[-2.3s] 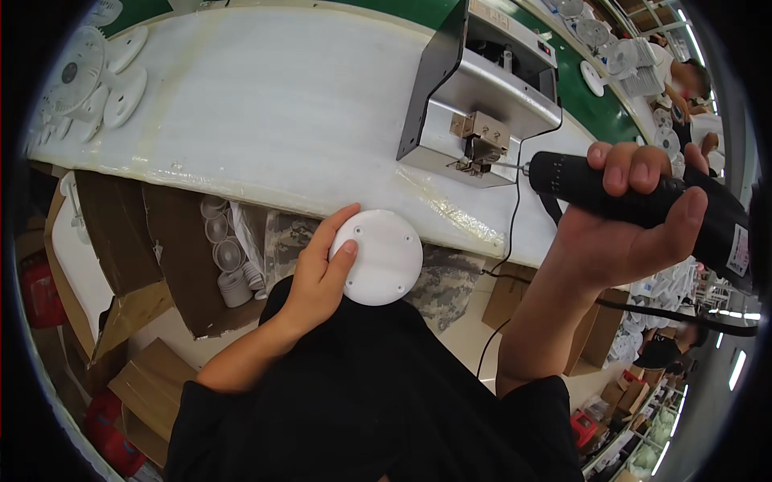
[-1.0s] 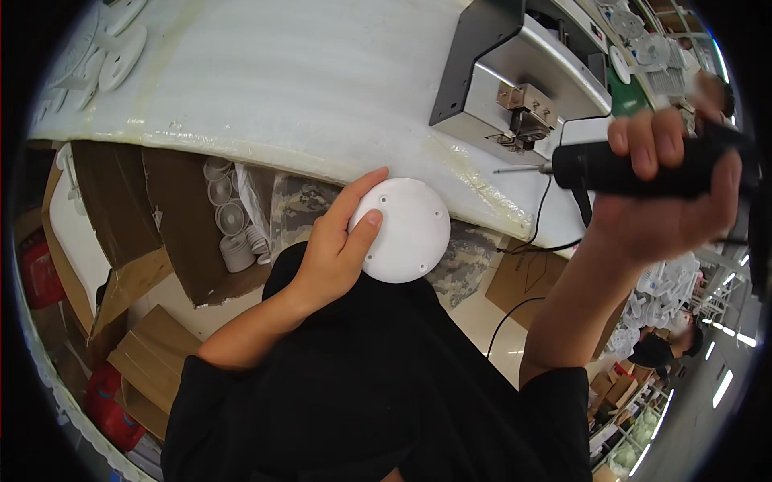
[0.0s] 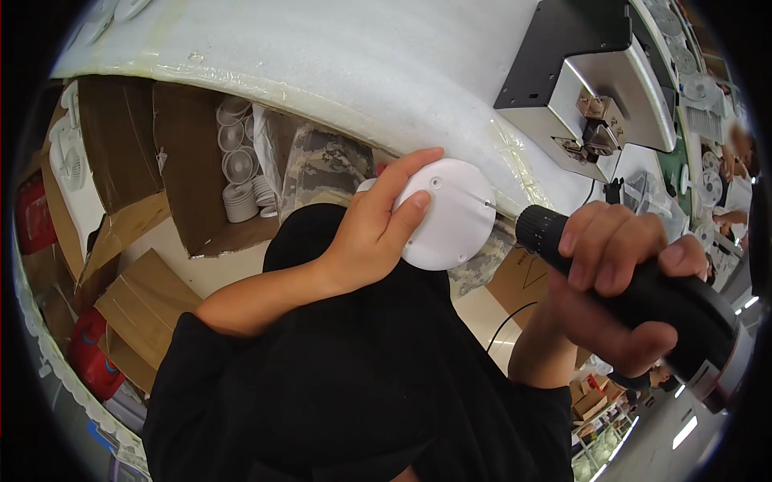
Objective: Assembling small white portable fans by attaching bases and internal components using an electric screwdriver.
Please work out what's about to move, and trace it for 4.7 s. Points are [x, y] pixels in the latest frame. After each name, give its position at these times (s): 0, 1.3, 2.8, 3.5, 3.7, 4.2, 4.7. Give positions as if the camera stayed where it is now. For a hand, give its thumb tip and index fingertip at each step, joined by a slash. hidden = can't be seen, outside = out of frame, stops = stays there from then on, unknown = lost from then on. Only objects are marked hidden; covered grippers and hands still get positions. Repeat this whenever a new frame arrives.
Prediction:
small white portable fan: [444, 214] [419, 202] [454, 208] [434, 201] [433, 199] [457, 207] [463, 210]
black electric screwdriver: [633, 289] [702, 255] [649, 270] [701, 259] [702, 239] [660, 255] [652, 230]
left hand: [420, 202]/[431, 157] [405, 197]/[408, 144] [442, 198]/[446, 153] [415, 199]/[413, 141] [419, 209]/[412, 140] [443, 217]/[446, 150] [448, 221]/[454, 157]

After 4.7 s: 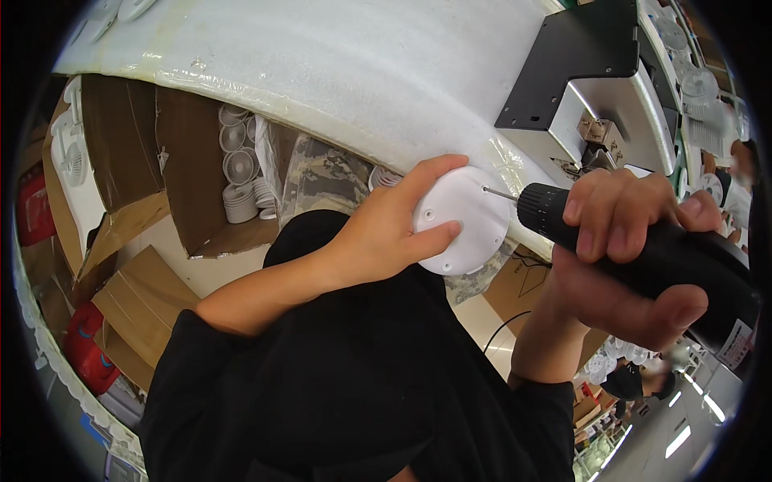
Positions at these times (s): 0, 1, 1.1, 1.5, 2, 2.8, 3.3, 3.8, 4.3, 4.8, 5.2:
small white portable fan: [462, 221] [449, 212] [446, 212] [453, 213] [463, 217] [485, 220] [479, 200] [435, 208] [404, 227] [396, 256] [405, 262]
black electric screwdriver: [645, 253] [691, 295] [690, 288] [671, 283] [644, 253] [619, 260] [645, 231] [675, 262] [674, 221] [651, 198] [651, 198]
left hand: [447, 231]/[455, 168] [425, 208]/[424, 157] [419, 209]/[418, 158] [433, 225]/[434, 157] [448, 228]/[448, 160] [470, 237]/[476, 159] [462, 240]/[461, 140] [411, 224]/[414, 149] [342, 182]/[388, 154] [319, 221]/[375, 197] [370, 241]/[382, 230]
right hand: [684, 344]/[697, 201] [716, 360]/[742, 285] [718, 350]/[742, 273] [709, 363]/[746, 247] [698, 346]/[722, 201] [668, 383]/[693, 162] [704, 362]/[735, 151] [700, 326]/[724, 227] [716, 286]/[728, 191] [543, 285]/[539, 259] [396, 298]/[413, 278]

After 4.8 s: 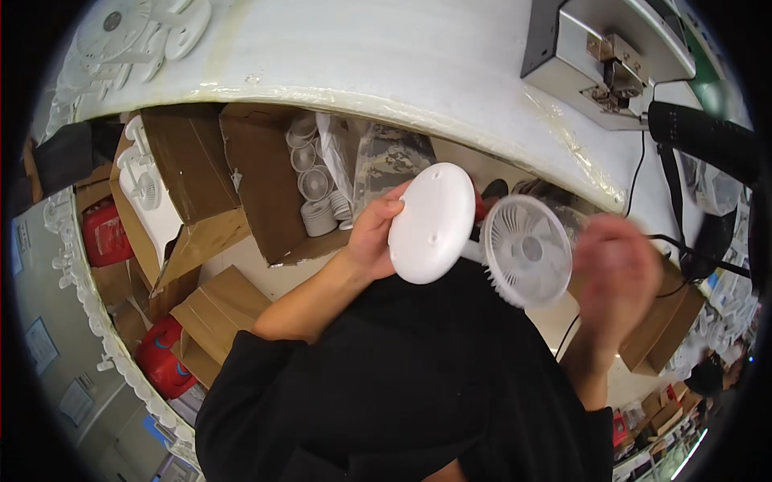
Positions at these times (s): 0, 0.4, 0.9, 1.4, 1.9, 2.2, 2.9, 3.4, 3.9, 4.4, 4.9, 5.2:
small white portable fan: [464, 237] [475, 245] [476, 234] [475, 248] [465, 232] [458, 231] [452, 226] [452, 227] [443, 213] [434, 205] [434, 218] [443, 211]
left hand: [386, 209]/[437, 182] [438, 226]/[449, 215] [460, 216]/[440, 239] [424, 188]/[434, 228] [436, 206]/[432, 232] [422, 201]/[425, 242] [401, 184]/[422, 228] [412, 183]/[425, 223] [410, 182]/[413, 213] [387, 165]/[399, 191] [400, 182]/[402, 205] [421, 211]/[404, 222]
right hand: [613, 249]/[605, 220] [469, 284]/[485, 262] [441, 283]/[458, 265] [456, 305]/[470, 279] [444, 282]/[449, 252] [433, 282]/[434, 251] [445, 274]/[449, 243] [440, 275]/[438, 240] [435, 265]/[435, 234] [429, 258]/[432, 229] [424, 259]/[428, 236] [417, 261]/[426, 241]

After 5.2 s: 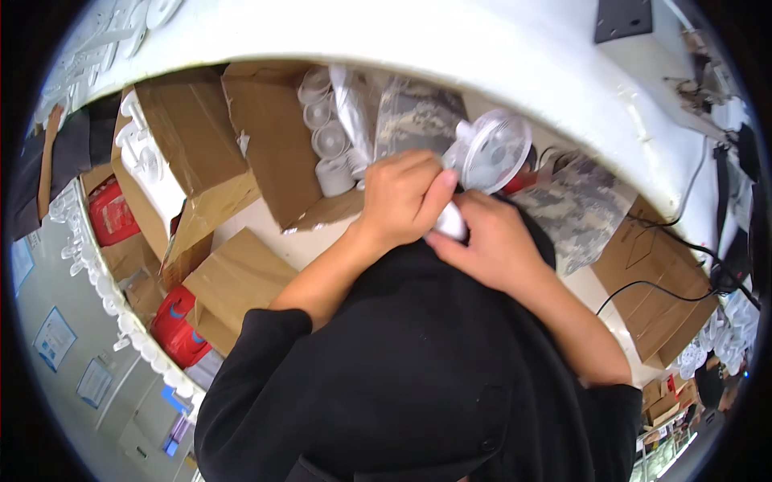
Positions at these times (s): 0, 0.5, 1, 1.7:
small white portable fan: [473, 181] [470, 184] [410, 199] hidden
left hand: [450, 180]/[430, 191] [449, 175]/[434, 188] [395, 197]/[389, 186] unknown
right hand: [443, 234]/[453, 211] [435, 226]/[442, 215] [414, 221]/[415, 215] [534, 138]/[536, 127]

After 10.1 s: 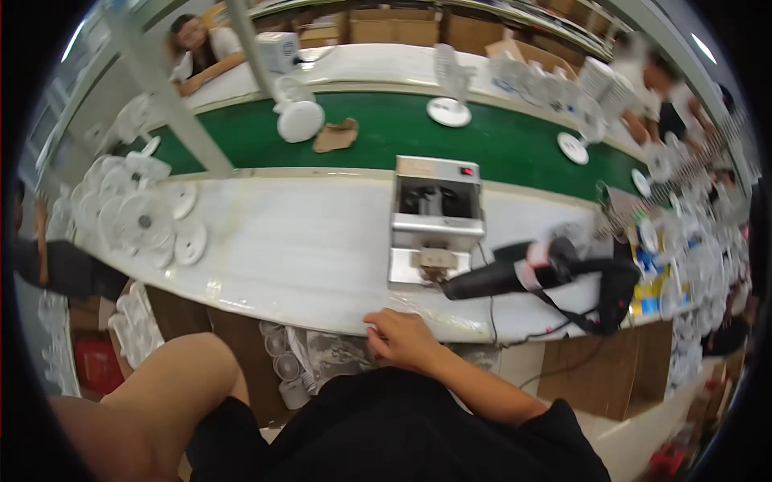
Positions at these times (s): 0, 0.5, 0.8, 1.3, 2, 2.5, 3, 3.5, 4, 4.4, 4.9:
black electric screwdriver: [513, 272] [513, 272] [513, 272] [513, 272] [513, 272] [513, 272] [513, 272] [513, 272] [509, 286] [523, 292] [472, 284]
small white portable fan: [450, 89] [450, 89] [450, 89] [450, 89] [432, 92] [294, 155] [374, 368] [394, 358] [397, 358] [394, 356] [391, 353]
left hand: [128, 343]/[124, 354] [274, 149]/[286, 152] [328, 178]/[328, 184] [381, 156]/[383, 156] [444, 133]/[447, 116] [273, 151]/[270, 128] [369, 362]/[373, 341] [398, 369]/[403, 360] [406, 371]/[410, 360] stops
right hand: [373, 334]/[371, 323] [371, 333]/[370, 324] [369, 335]/[362, 327] [378, 340]/[384, 338] [373, 353]/[379, 342] [391, 341]/[393, 340] [408, 377]/[402, 377] [431, 366]/[428, 369] [552, 310]/[552, 234] [623, 294]/[584, 229] [555, 263]/[521, 254]

